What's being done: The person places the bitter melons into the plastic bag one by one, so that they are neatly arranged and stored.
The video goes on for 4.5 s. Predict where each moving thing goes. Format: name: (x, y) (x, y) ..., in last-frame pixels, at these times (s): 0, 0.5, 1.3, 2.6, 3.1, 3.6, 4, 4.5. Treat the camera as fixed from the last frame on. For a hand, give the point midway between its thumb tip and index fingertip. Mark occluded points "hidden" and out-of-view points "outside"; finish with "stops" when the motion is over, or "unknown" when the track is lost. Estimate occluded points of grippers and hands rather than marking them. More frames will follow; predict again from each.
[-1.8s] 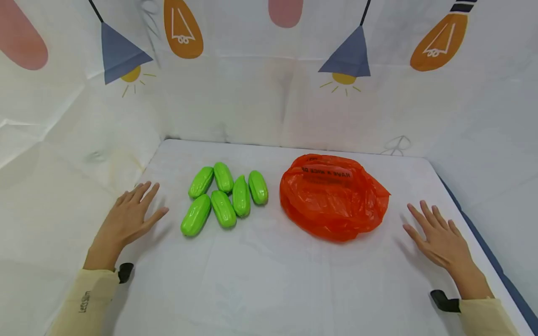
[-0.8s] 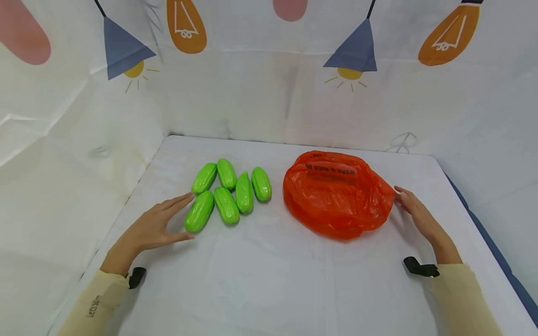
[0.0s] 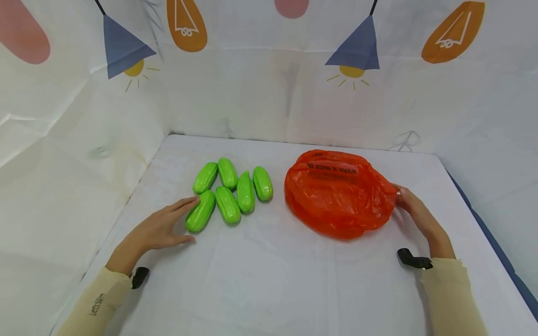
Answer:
green bitter melon: (201, 211) (200, 211) (199, 211) (232, 192) (263, 185) (285, 183) (301, 179) (321, 175)
left hand: (194, 223) (197, 220) (193, 218) (228, 202) (260, 192) (282, 190) (299, 185) (320, 181)

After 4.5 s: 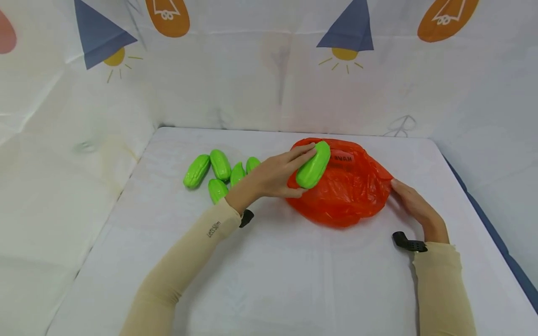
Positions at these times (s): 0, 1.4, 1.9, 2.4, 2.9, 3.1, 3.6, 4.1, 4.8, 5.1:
green bitter melon: (314, 165) (332, 178) (323, 180) stops
left hand: (313, 171) (334, 182) (323, 184) (322, 181) (324, 180) (333, 174) (321, 158) (296, 169) (272, 183) (245, 181)

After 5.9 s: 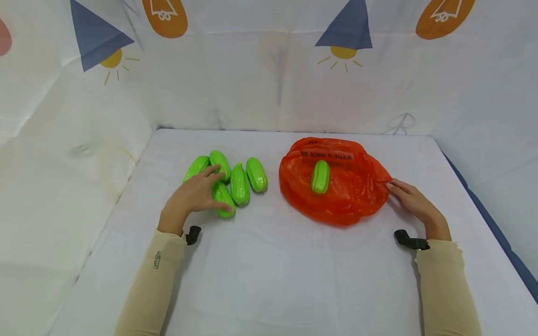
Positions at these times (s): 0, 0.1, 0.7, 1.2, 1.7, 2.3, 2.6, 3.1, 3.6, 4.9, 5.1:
green bitter melon: (223, 200) (223, 200) (222, 199) (219, 195) (205, 185) (215, 179) (228, 180) (241, 180) (254, 177) (323, 165) (332, 168)
left hand: (227, 193) (227, 194) (225, 201) (221, 196) (205, 187) (214, 178) (228, 181) (243, 181) (255, 178) (330, 166) (339, 169)

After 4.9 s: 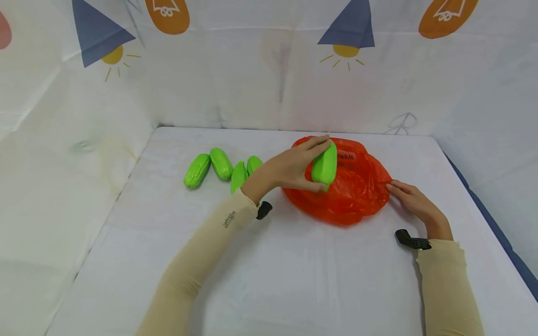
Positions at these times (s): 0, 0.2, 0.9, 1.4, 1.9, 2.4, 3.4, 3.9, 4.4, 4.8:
green bitter melon: (325, 163) (334, 166) (337, 172) (349, 177) (342, 183) (341, 183) stops
left hand: (332, 164) (341, 167) (346, 173) (358, 178) (349, 186) (348, 183) (355, 177) (342, 183) (317, 176) (289, 165)

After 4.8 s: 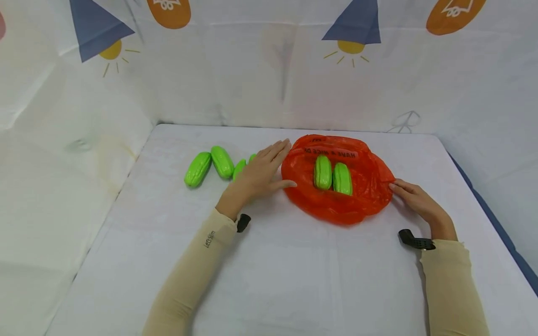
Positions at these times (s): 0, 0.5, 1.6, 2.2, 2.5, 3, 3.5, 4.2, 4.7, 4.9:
green bitter melon with pointed tip: (240, 180) (240, 180) (240, 180) (244, 182) (245, 181) (235, 165) (266, 167) (293, 156) (333, 150) (339, 151)
left hand: (293, 164) (256, 166) (241, 186) (244, 185) (245, 184) (236, 168) (266, 170) (295, 158) (336, 152) (343, 153)

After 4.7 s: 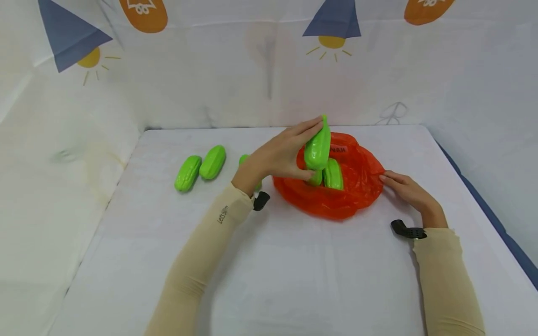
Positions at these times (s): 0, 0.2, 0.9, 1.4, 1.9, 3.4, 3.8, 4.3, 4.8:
green bitter melon with pointed tip: (318, 146) (324, 146) (321, 167) (328, 169) (316, 165) (305, 172) stops
left hand: (321, 147) (328, 148) (326, 167) (334, 170) (320, 166) (315, 167) (308, 170) (282, 162) (256, 166)

